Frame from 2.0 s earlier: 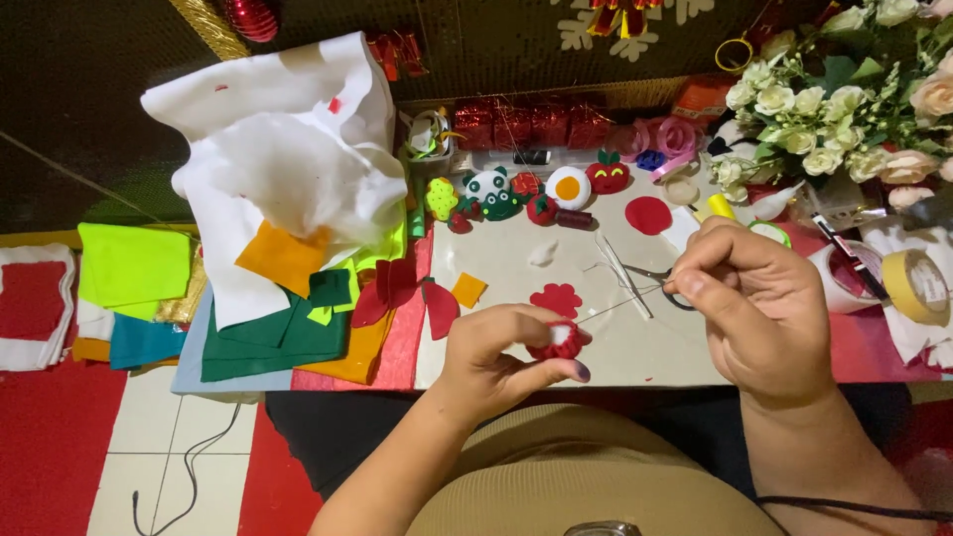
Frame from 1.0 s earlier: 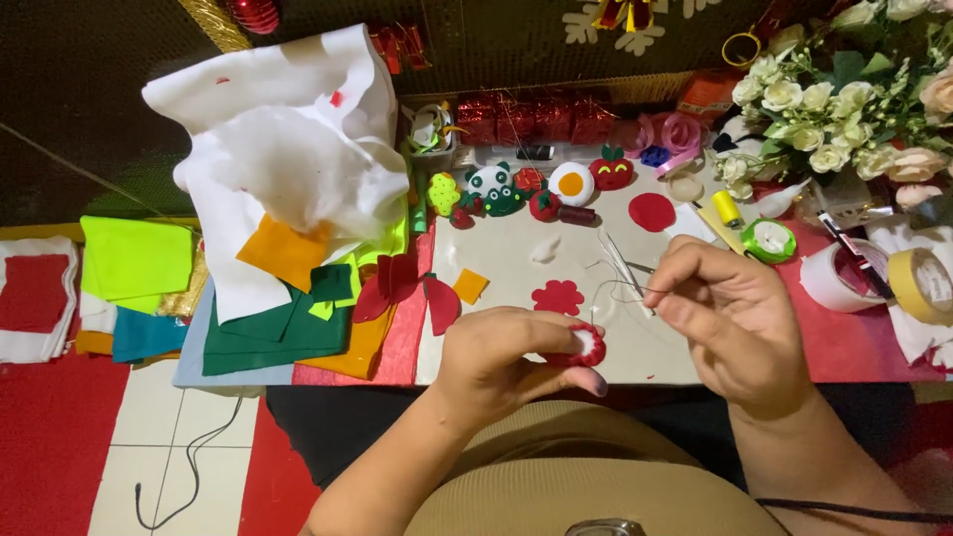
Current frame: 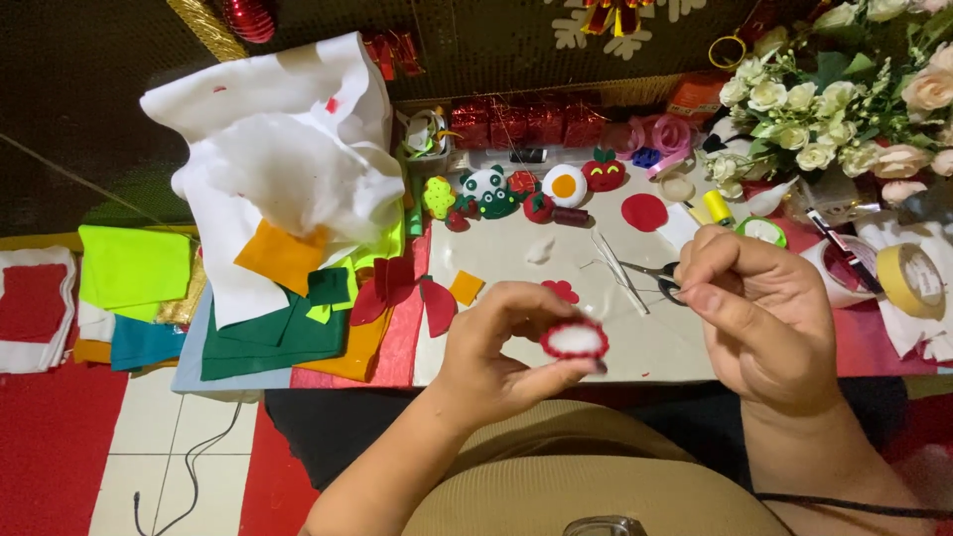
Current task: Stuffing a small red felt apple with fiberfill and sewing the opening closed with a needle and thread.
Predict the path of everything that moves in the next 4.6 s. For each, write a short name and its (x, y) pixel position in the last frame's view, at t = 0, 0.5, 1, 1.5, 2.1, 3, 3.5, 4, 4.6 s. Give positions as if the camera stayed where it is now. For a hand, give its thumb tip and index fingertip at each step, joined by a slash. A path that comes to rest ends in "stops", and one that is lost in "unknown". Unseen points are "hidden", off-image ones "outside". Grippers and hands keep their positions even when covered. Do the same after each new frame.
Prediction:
small red felt apple with stuffing: (573, 339) (567, 345) (557, 331) (570, 355) (589, 369) (552, 327) (540, 287) (546, 277) (562, 275)
sewing needle with dark thread: (643, 293) (636, 309) (654, 310) (653, 313) (651, 304) (640, 305) (613, 267) (618, 257) (641, 246)
left hand: (593, 377)/(559, 310) (603, 363)/(588, 340) (597, 346)/(567, 304) (593, 406)/(573, 357) (582, 415)/(586, 342) (547, 329)/(562, 300) (537, 288)/(552, 262) (543, 278)/(558, 251) (576, 291)/(576, 256)
right hand: (699, 293)/(691, 297) (685, 292)/(683, 290) (713, 295)/(711, 289) (715, 295)/(716, 288) (706, 263)/(701, 267) (693, 284)/(702, 287) (658, 254)/(664, 258) (660, 244)/(667, 251) (692, 222)/(698, 230)

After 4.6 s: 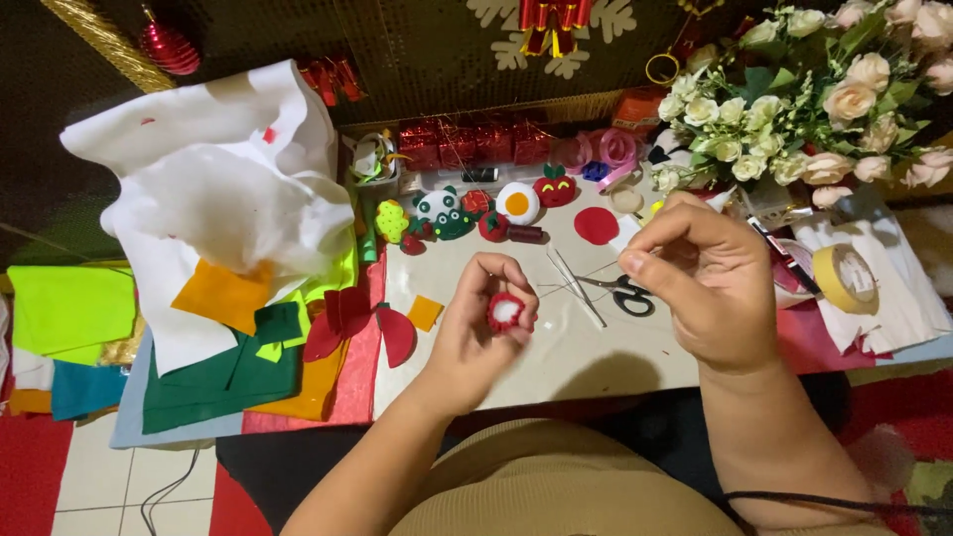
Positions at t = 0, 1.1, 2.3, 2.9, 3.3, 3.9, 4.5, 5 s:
small red felt apple with stuffing: (506, 311) (537, 332) (530, 326) (513, 324) (536, 349) (532, 345) (542, 353) hidden
sewing needle with dark thread: (581, 278) (623, 284) (623, 278) (594, 288) (603, 290) (592, 294) (594, 296) (557, 286)
left hand: (522, 326)/(519, 291) (557, 347)/(536, 321) (546, 332)/(545, 315) (520, 330)/(530, 313) (547, 358)/(548, 346) (546, 354)/(552, 344) (551, 363)/(558, 347) (468, 312)/(470, 312)
right hand: (628, 254)/(634, 261) (699, 239)/(696, 242) (704, 235)/(704, 233) (654, 249)/(657, 262) (660, 232)/(660, 242) (641, 245)/(645, 257) (641, 246)/(648, 256) (631, 276)/(621, 275)

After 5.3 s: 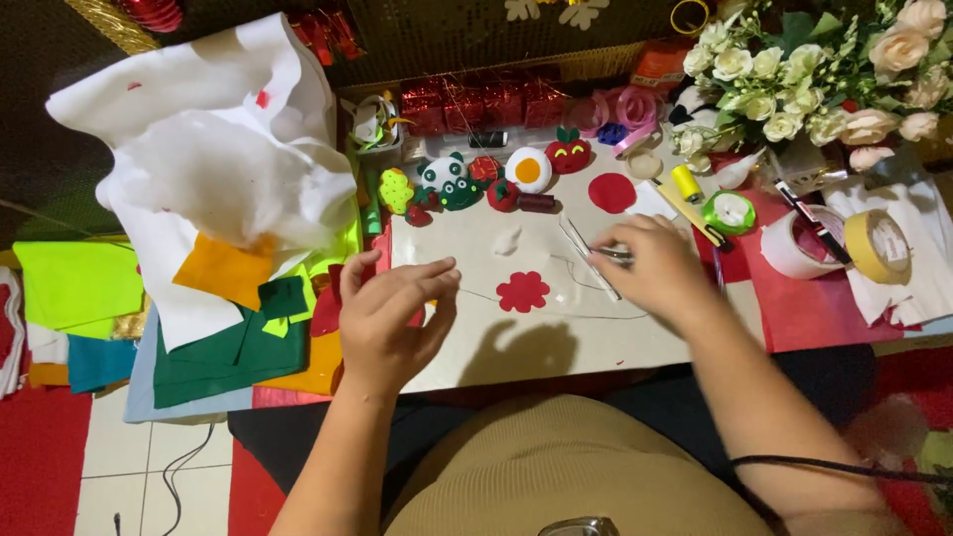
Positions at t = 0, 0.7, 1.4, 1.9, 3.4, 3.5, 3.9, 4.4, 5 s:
small red felt apple with stuffing: hidden hidden hidden hidden hidden hidden (486, 345) (499, 365) (503, 373)
sewing needle with dark thread: (581, 314) (565, 317) (572, 267) (565, 231) hidden (527, 355) (554, 355) (536, 351) (565, 352)
left hand: (449, 282)/(458, 288) (470, 306)/(479, 305) (466, 308)/(476, 304) (468, 313)/(476, 307) (500, 330)/(500, 332) (501, 335)/(504, 335) (503, 350)/(495, 330) (517, 380)/(494, 353) (518, 386)/(478, 359)
right hand: (600, 263)/(599, 254) (564, 257)/(568, 250) (580, 256)/(581, 249) (574, 252)/(580, 261) unknown

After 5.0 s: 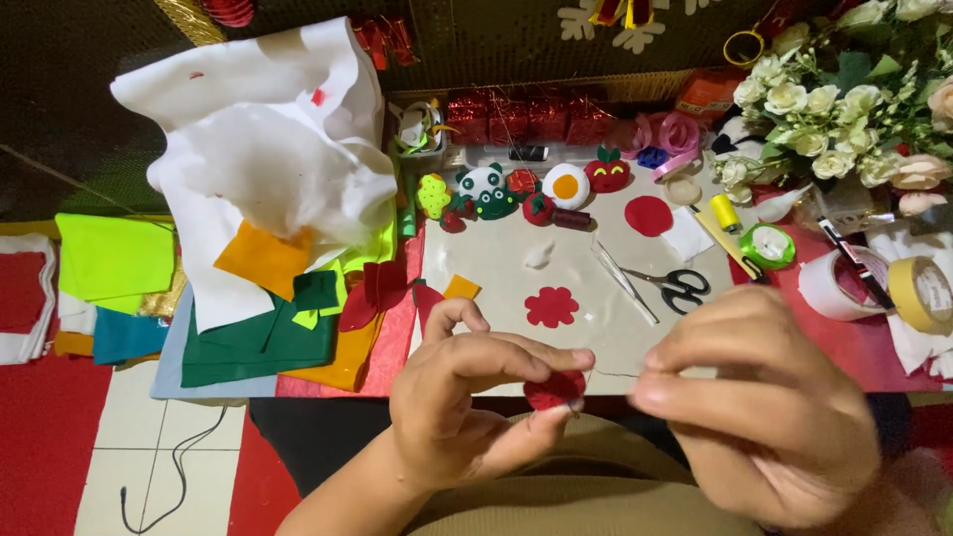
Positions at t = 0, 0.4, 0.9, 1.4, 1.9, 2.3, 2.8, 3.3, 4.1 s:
small red felt apple with stuffing: (554, 389) (541, 373) (560, 379) (568, 395) (565, 373) (557, 382) (584, 401) (588, 414) (593, 418)
sewing needle with dark thread: (619, 374) (590, 348) (622, 377) (630, 363) (589, 410) (615, 389) (607, 379) (596, 372) (591, 391)
left hand: (568, 403)/(530, 372) (559, 388)/(504, 373) (573, 407)/(548, 375) (586, 416)/(565, 382) (570, 387)/(541, 367) (565, 392)/(511, 377) (586, 417)/(541, 383) (586, 433)/(544, 394) (594, 438)/(550, 402)
right hand: (669, 387)/(644, 385) (584, 405)/(584, 389) (606, 440)/(610, 418) (611, 414)/(618, 395) (586, 443)/(586, 427) (658, 436)/(634, 389) (693, 429)/(627, 373) (663, 434)/(615, 387) (670, 420)/(607, 381)

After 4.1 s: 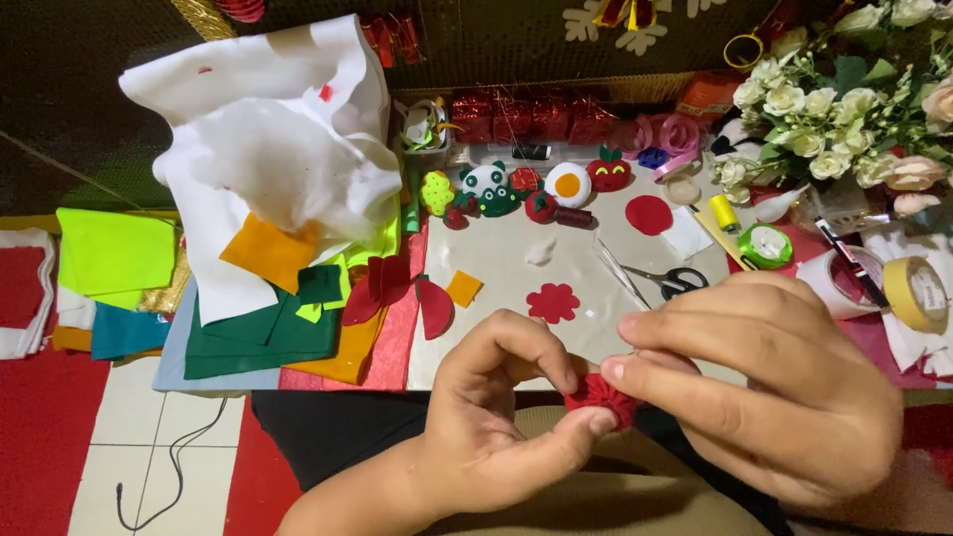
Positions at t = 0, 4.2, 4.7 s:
small red felt apple with stuffing: (602, 399) (545, 248) (579, 292)
left hand: (602, 418)/(559, 384) (560, 253)/(539, 241) (593, 292)/(587, 279)

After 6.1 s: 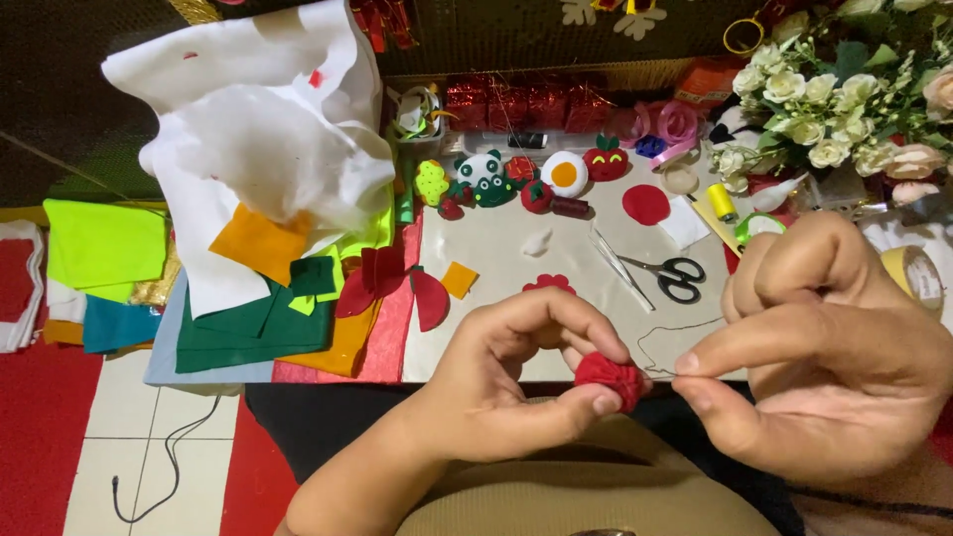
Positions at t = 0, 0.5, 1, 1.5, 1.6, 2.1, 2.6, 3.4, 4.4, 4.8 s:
small red felt apple with stuffing: (609, 380) (592, 385) (604, 405) (627, 376) (628, 368) (608, 371) (606, 358) (588, 355) (589, 372) (589, 373)
sewing needle with dark thread: (655, 365) (643, 375) (652, 368) (660, 362) (667, 368) (650, 367) (628, 329) (617, 330) (621, 353) (618, 356)
left hand: (613, 396)/(617, 353) (602, 411)/(619, 367) (629, 421)/(616, 395) (639, 411)/(655, 347) (640, 403)/(654, 335) (634, 393)/(608, 350) (622, 375)/(611, 350) (605, 370)/(589, 345) (611, 389)/(592, 363) (611, 389)/(595, 361)
right hand: (679, 368)/(691, 346) (656, 369)/(669, 350) (623, 389)/(628, 364) (666, 350)/(677, 332) (676, 348)/(686, 329) (665, 360)/(673, 332) (635, 305)/(647, 296) (671, 361)/(664, 340) (664, 373)/(647, 349) (659, 366)/(638, 349)

